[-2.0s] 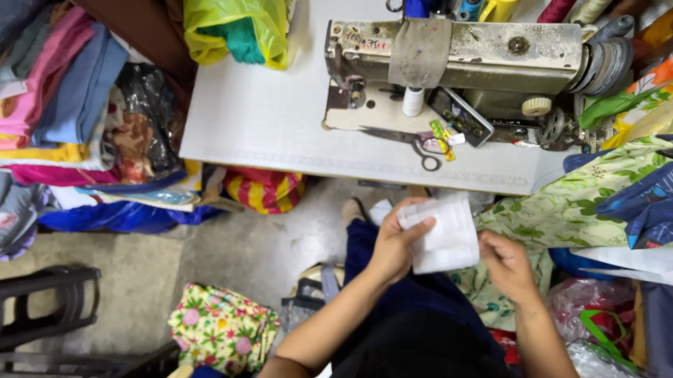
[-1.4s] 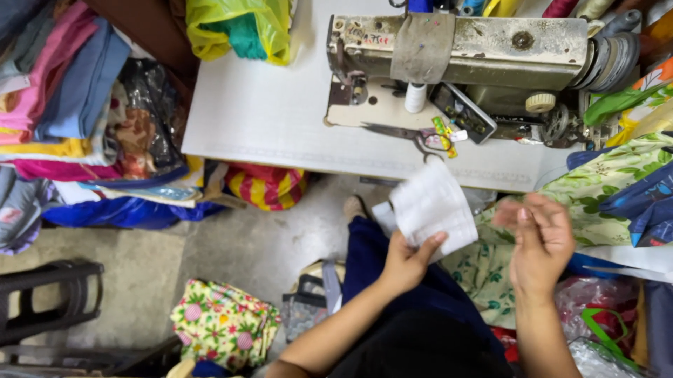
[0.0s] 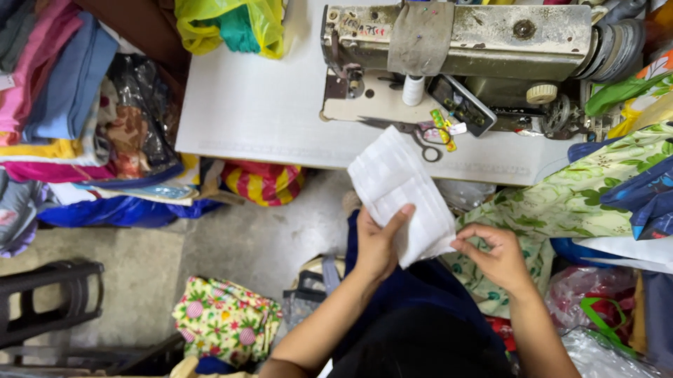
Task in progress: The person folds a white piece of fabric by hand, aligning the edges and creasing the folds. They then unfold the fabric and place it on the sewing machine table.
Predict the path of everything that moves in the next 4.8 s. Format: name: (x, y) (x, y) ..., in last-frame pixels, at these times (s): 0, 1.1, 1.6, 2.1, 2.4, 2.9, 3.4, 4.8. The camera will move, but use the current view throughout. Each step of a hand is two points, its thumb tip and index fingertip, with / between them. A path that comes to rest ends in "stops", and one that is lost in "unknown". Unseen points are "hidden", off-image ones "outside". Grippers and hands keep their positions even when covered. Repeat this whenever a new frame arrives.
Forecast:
left hand: (413, 203)/(397, 191) (425, 226)/(412, 211) (433, 233)/(417, 213) (418, 221)/(396, 198) (433, 237)/(408, 208) (430, 235)/(423, 216) (426, 230)/(412, 210) (425, 225)/(416, 210)
right hand: (453, 242)/(452, 240) (507, 212)/(511, 212) (471, 208)/(468, 210) (459, 229)/(465, 214) (455, 218)/(463, 210) (454, 206)/(456, 210) (461, 210)/(459, 197) (454, 203)/(452, 203)

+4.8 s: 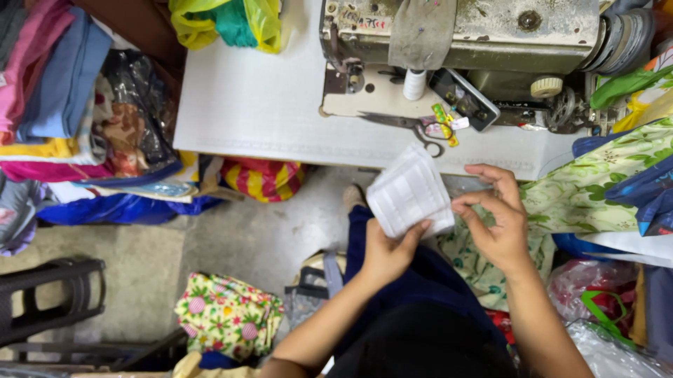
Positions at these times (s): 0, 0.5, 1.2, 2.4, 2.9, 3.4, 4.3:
white striped fabric strip: (410, 194) (366, 190) (392, 197) (385, 196) (399, 207) (400, 208) (409, 203)
left hand: (427, 223)/(418, 208) (378, 199)/(372, 189) (399, 209)/(391, 195) (380, 194)/(376, 183) (415, 225)/(388, 193) (422, 227)/(394, 193) (432, 237)/(410, 200)
right hand: (456, 201)/(454, 201) (497, 228)/(495, 229) (477, 189)/(473, 194) (436, 208)/(434, 208) (466, 197)/(462, 199) (445, 207)/(445, 206) (450, 206)/(452, 201)

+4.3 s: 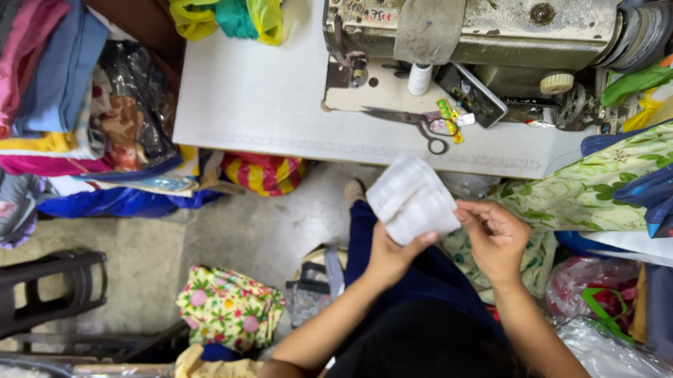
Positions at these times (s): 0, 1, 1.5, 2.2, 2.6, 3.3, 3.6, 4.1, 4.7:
white striped fabric strip: (413, 202) (388, 193) (392, 208) (363, 188) (378, 186) (395, 213) (395, 205) (398, 209) (392, 205)
left hand: (437, 237)/(414, 199) (392, 207)/(379, 187) (424, 239)/(396, 208) (383, 213)/(338, 174) (408, 258)/(374, 194) (394, 218)/(381, 192) (379, 182)/(376, 170) (427, 234)/(403, 202) (413, 227)/(390, 196)
right hand: (456, 206)/(458, 200) (436, 237)/(438, 198) (444, 216)/(448, 212) (469, 221)/(476, 197) (443, 208)/(451, 192) (469, 228)/(472, 200) (439, 217)/(441, 213) (453, 196)/(448, 199) (460, 200)/(458, 207)

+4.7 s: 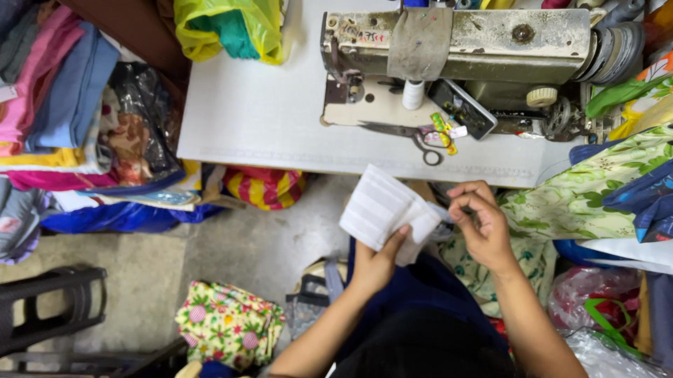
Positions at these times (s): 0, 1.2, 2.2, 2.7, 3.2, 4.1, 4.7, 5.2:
white striped fabric strip: (387, 212) (365, 207) (397, 218) (399, 220) (378, 212) (386, 221) (376, 211) (395, 218)
left hand: (407, 234)/(385, 204) (335, 219)/(340, 187) (405, 233)/(401, 212) (407, 235)/(406, 215) (376, 223)/(367, 198) (388, 230)/(389, 213) (375, 228)/(356, 205) (409, 236)/(396, 210)
right hand: (451, 206)/(450, 213) (426, 221)/(433, 211) (451, 218)/(491, 199) (445, 217)/(480, 213) (447, 222)/(453, 206) (469, 208)/(468, 213) (416, 231)/(421, 215) (452, 213)/(449, 194)

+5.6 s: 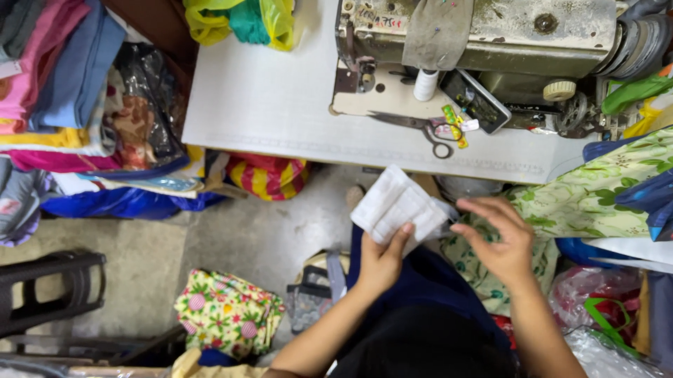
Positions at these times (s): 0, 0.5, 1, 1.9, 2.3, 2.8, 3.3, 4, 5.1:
white striped fabric strip: (397, 209) (406, 212) (378, 198) (386, 217) (384, 220) (389, 220) (391, 223) (389, 205) (409, 213)
left hand: (409, 227)/(396, 202) (413, 226)/(402, 202) (382, 208)/(372, 188) (395, 237)/(390, 208) (394, 246)/(391, 216) (397, 246)/(394, 215) (398, 248)/(396, 216) (393, 237)/(378, 202) (426, 248)/(418, 220)
right hand: (453, 222)/(457, 201) (460, 237)/(457, 239) (507, 213)/(512, 205) (484, 213)/(484, 209) (444, 255)/(440, 247) (454, 249)/(450, 258) (442, 245)/(442, 247) (433, 230)/(439, 218) (462, 242)/(463, 221)

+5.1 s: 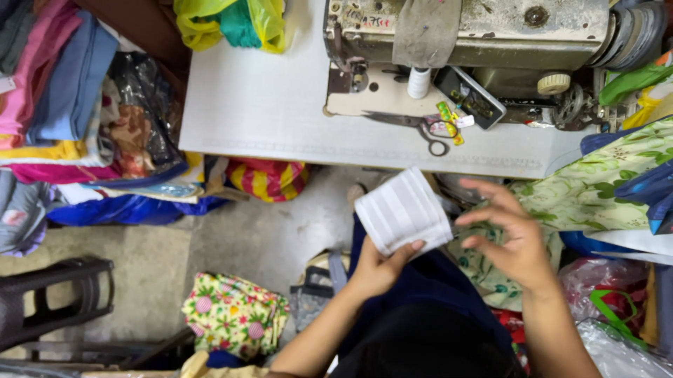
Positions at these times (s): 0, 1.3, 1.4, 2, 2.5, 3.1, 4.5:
white striped fabric strip: (403, 213) (397, 205) (398, 205) (395, 208) (395, 204) (401, 199) (404, 208)
left hand: (420, 248)/(412, 220) (425, 236)/(404, 205) (427, 240)/(407, 207) (418, 236)/(398, 205) (410, 230)/(392, 208) (417, 224)/(402, 194) (425, 243)/(405, 206)
right hand: (453, 243)/(455, 221) (451, 228)/(452, 227) (451, 223)/(450, 224) (464, 212)/(466, 218) (457, 217)/(461, 206) (550, 211)/(561, 198) (465, 216)/(462, 206)

